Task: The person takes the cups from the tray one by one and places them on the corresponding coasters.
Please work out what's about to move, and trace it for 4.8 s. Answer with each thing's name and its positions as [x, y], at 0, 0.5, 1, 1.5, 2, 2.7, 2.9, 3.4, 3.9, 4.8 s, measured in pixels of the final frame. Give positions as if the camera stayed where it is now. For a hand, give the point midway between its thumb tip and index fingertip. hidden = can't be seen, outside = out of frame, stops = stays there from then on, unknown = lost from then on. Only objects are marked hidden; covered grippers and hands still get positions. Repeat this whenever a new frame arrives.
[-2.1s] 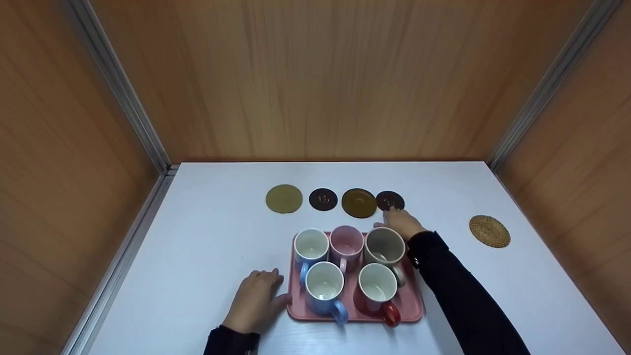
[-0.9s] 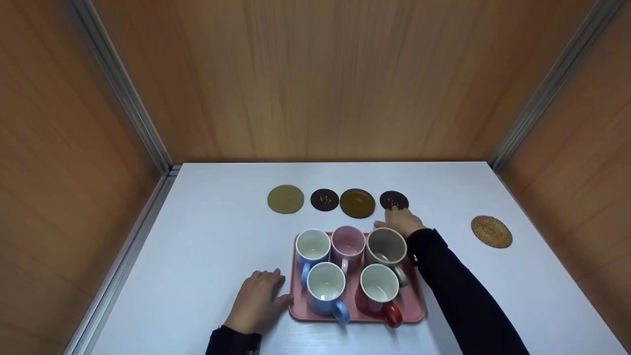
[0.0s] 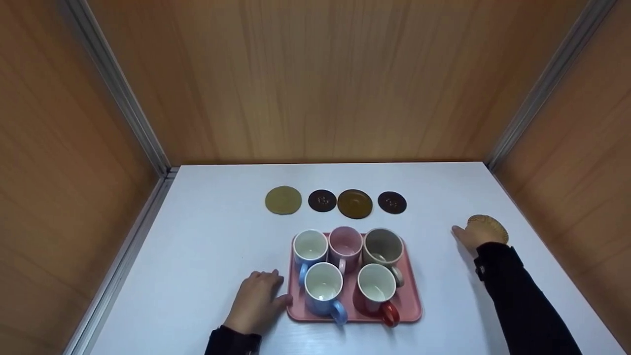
woven tan coaster: [487, 231] [484, 229] [459, 221] [438, 215] [430, 214] [425, 211] stops
left hand: [284, 288] [284, 287] [284, 287] [283, 288] [284, 287] [283, 287] [284, 287] [284, 288] [283, 286] [279, 241]
right hand: [459, 230] [455, 230] [431, 229] [412, 226] [405, 227] [403, 224] [403, 223] [406, 219] [425, 247] [409, 265]

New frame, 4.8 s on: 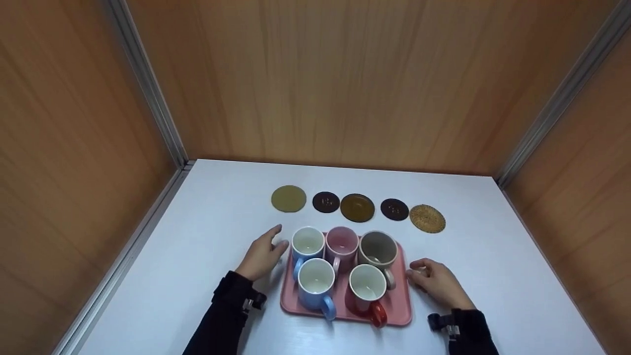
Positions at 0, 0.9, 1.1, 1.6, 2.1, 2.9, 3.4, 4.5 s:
light blue mug: [308, 248] [309, 249] [308, 251] [304, 252] [308, 252] [308, 251] [304, 248] [293, 193]
left hand: [280, 235] [298, 238] [299, 241] [296, 242] [300, 236] [290, 260] [285, 256] [277, 203]

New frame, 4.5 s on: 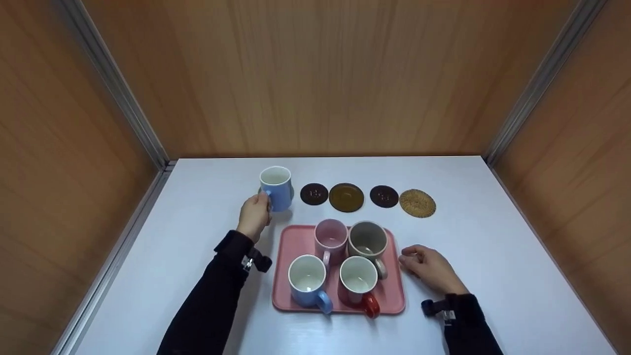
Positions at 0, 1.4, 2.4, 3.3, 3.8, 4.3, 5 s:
left hand: [262, 199] [261, 191] [262, 197] [278, 239] [290, 257] [288, 276] [296, 294]

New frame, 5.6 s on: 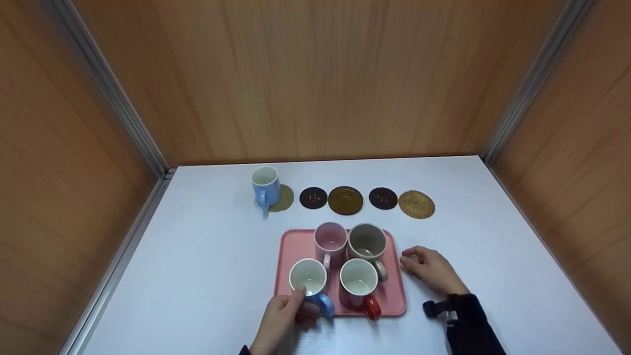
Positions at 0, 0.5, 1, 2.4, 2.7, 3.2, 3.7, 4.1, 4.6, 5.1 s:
left hand: [305, 300] [289, 265] [298, 267] [301, 252] [300, 258] [304, 258] [314, 262] [309, 263] [294, 264] [306, 260]

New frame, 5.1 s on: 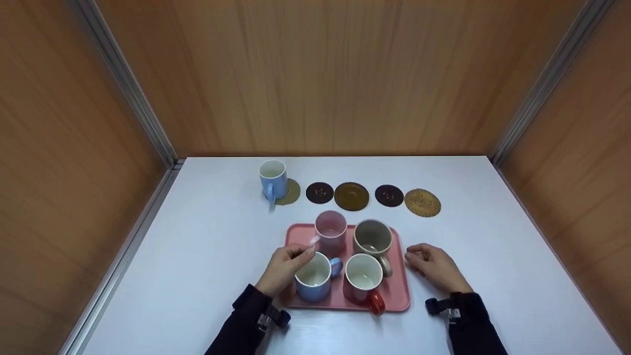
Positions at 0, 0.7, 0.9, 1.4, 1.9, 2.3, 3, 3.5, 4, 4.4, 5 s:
light blue mug: [313, 277] [306, 272] [302, 270] [299, 268] [299, 269] [298, 273] [298, 274] [285, 267] [272, 230] [287, 209] [302, 199]
left hand: [311, 253] [328, 273] [318, 286] [296, 290] [295, 301] [283, 297] [279, 294] [264, 288] [255, 251] [271, 226] [286, 212]

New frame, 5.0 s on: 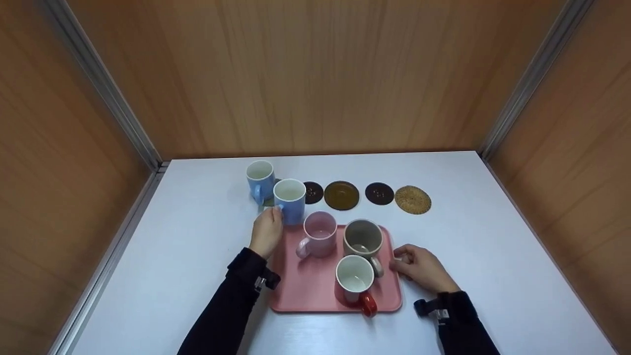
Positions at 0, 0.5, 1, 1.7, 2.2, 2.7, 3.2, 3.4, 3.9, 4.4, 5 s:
light blue mug: [290, 201] [293, 197] [304, 179] stops
left hand: [274, 214] [278, 207] [290, 190] [295, 189] [296, 192] [297, 191] [295, 191] [288, 194] [299, 245] [306, 254] [302, 256]

